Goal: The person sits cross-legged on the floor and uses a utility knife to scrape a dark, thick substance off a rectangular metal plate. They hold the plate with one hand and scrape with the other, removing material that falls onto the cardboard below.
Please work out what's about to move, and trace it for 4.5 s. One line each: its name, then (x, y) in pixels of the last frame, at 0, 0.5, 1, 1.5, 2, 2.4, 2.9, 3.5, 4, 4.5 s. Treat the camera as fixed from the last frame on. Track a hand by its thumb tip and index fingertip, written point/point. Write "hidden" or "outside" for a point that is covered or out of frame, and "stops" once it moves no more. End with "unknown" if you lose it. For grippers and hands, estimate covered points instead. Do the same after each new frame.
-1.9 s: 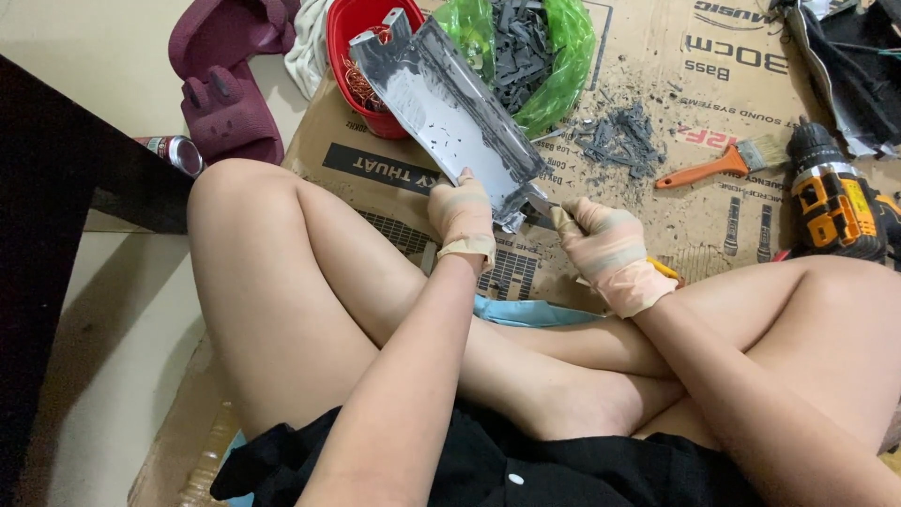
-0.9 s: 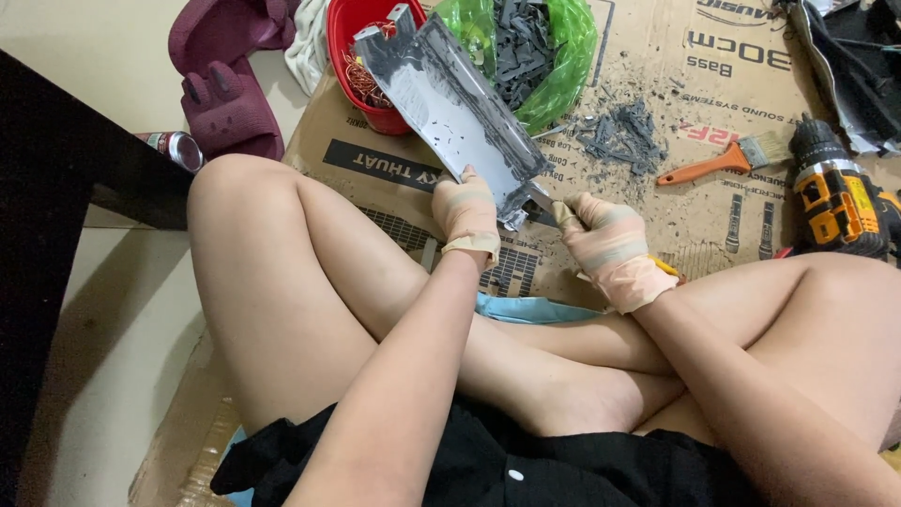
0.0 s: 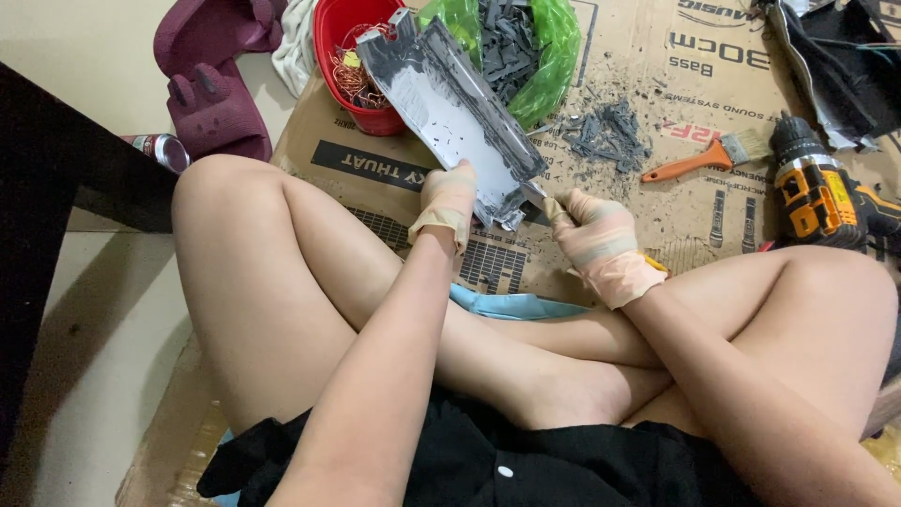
rectangular metal plate with dark gray coating: (450, 114) (445, 128) (444, 127) (447, 127) (439, 127) (442, 125) (443, 122) (442, 125) (441, 125) (492, 99)
left hand: (475, 159)/(458, 184) (469, 170)/(454, 193) (466, 175)/(458, 194) (465, 176)/(460, 195) (463, 177)/(459, 193) (464, 176)/(460, 191) (465, 175)/(462, 192) (463, 176)/(457, 189) (465, 176)/(457, 191) (488, 166)/(479, 169)
right hand: (554, 204)/(552, 208) (553, 201)/(548, 205) (553, 216)/(560, 215) (537, 228)/(549, 230) (556, 225)/(563, 221) (555, 224)/(562, 220) (545, 234)/(555, 232) (545, 238)/(554, 233) (552, 226)/(559, 224) (561, 199)/(571, 212)

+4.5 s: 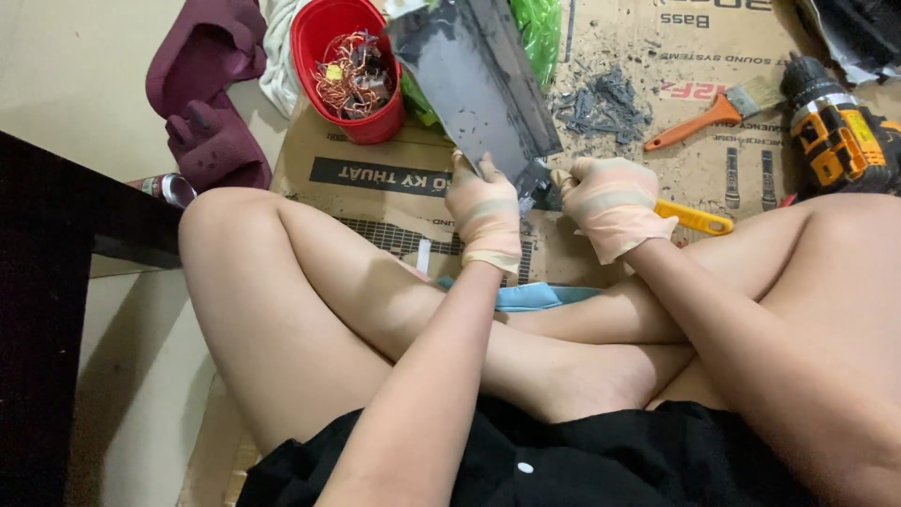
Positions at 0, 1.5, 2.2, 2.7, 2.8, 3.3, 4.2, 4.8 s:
rectangular metal plate with dark gray coating: (476, 85) (472, 94) (475, 88) (471, 80) (473, 84) (474, 81) (485, 76) (496, 81)
right hand: (564, 175)/(577, 186) (555, 185)/(564, 202) (558, 185)/(562, 199) (554, 190)/(562, 195) (554, 187)/(563, 194) (555, 181)/(559, 188) (536, 221)/(542, 202) (572, 201)/(576, 179)

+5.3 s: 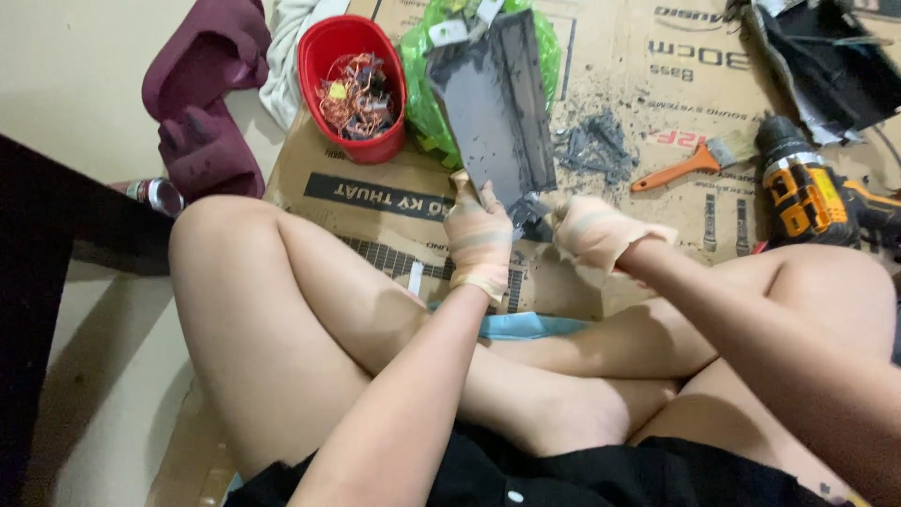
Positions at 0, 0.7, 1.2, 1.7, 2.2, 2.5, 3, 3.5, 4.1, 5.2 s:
rectangular metal plate with dark gray coating: (496, 110) (495, 105) (505, 111) (501, 106) (495, 105) (502, 109) (481, 112) (502, 103) (470, 101) (459, 98)
knife with yellow handle: (546, 214) (547, 199) (547, 209) (544, 209) (547, 205) (543, 207) (546, 218) (548, 218) (550, 261) (540, 293)
left hand: (486, 183)/(475, 183) (491, 175)/(480, 175) (492, 180)/(480, 180) (492, 179)/(477, 176) (489, 181)/(473, 176) (492, 185)/(473, 183) (480, 185)/(470, 189) (488, 176)/(469, 173) (474, 166)/(451, 163) (465, 171)/(450, 172)
right hand: (546, 231)/(545, 237) (557, 219)/(555, 208) (548, 224)/(549, 228) (569, 267)/(558, 245) (543, 232)/(559, 241) (552, 258)/(552, 252) (529, 242)/(536, 249) (530, 240)/(527, 245) (553, 303)/(552, 285) (512, 232)/(522, 225)

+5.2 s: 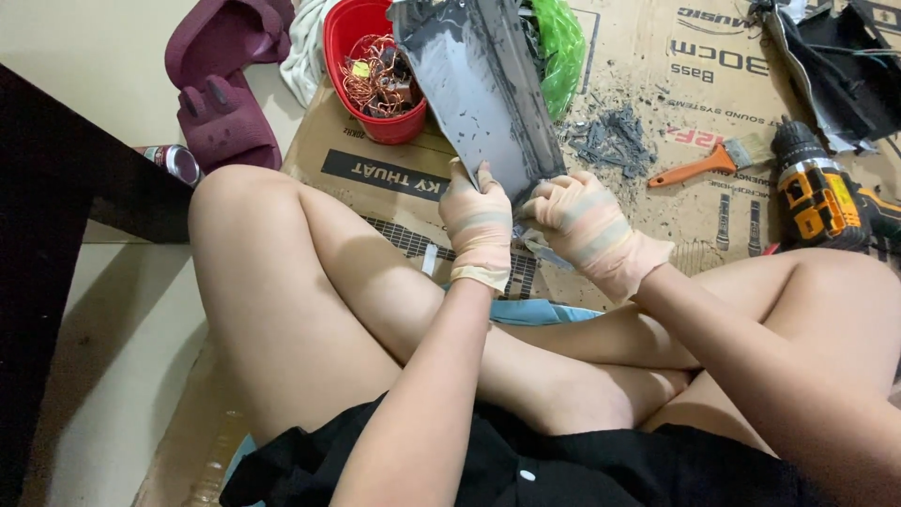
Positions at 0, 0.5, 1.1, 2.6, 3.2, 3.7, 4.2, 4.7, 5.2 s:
rectangular metal plate with dark gray coating: (483, 92) (453, 95) (441, 99) (434, 143) (437, 141) (435, 137) (435, 139) (457, 116) (479, 114)
knife with yellow handle: (552, 258) (552, 258) (552, 258) (575, 180) (558, 203) (571, 176) (565, 184) (581, 189) (560, 191)
left hand: (483, 164)/(467, 164) (463, 168)/(454, 171) (456, 169)/(453, 175) (455, 183)/(457, 211) (455, 184)/(458, 212) (456, 185)/(458, 214) (454, 183)/(455, 211) (467, 179)/(445, 181) (473, 175)/(459, 168)
right hand: (525, 227)/(536, 220) (583, 152)/(588, 150) (573, 194)/(598, 211) (548, 205)/(553, 215) (516, 240)/(527, 253) (546, 210)/(555, 221) (549, 220)/(559, 228) (565, 209)/(576, 222) (533, 214)/(544, 222)

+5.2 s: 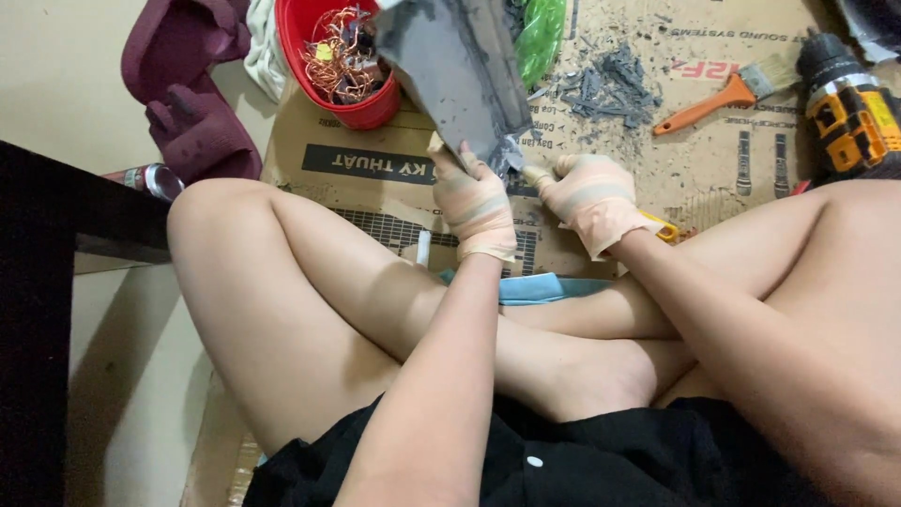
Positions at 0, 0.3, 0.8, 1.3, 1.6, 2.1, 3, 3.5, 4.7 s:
rectangular metal plate with dark gray coating: (459, 73) (452, 75) (464, 68) (456, 60) (455, 61) (467, 68) (481, 60) (486, 62) (464, 61)
left hand: (462, 142)/(447, 137) (461, 147)/(444, 145) (466, 145)/(450, 147) (464, 146)/(446, 152) (466, 146)/(446, 152) (469, 144)/(455, 146) (472, 150)/(459, 151) (474, 151)/(463, 152) (468, 150)/(452, 147)
right hand: (533, 175)/(549, 181) (530, 172)/(549, 183) (528, 183)/(545, 190) (527, 188)/(546, 190) (530, 195)/(544, 194) (556, 206)/(564, 202) (527, 186)/(542, 191) (530, 183)/(539, 183) (527, 186)/(544, 192)

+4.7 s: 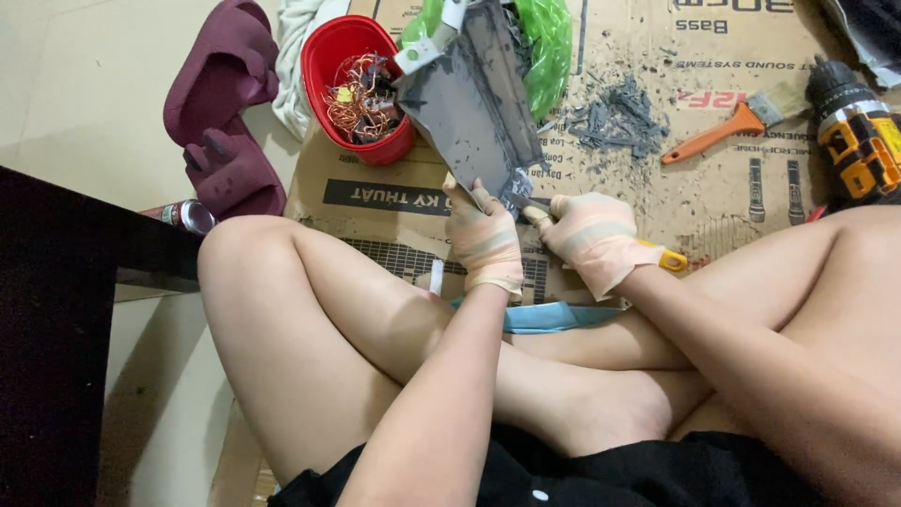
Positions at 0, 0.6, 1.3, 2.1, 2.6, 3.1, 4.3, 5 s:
rectangular metal plate with dark gray coating: (470, 101) (486, 105) (428, 115) (414, 131) (434, 113) (490, 96) stops
knife with yellow handle: (535, 207) (534, 206) (529, 196) (534, 200) (528, 187) (542, 184) (532, 219) (539, 189)
left hand: (476, 183)/(461, 180) (480, 185)/(468, 183) (456, 181)/(449, 188) (450, 187)/(428, 193) (461, 183)/(443, 185) (483, 181)/(472, 181) stops
right hand: (535, 217)/(553, 220) (535, 216)/(549, 216) (531, 208)/(553, 221) (528, 213)/(554, 229) (535, 202)/(555, 215) (547, 194)/(550, 195) (532, 235)/(539, 227) (547, 194)/(561, 196)

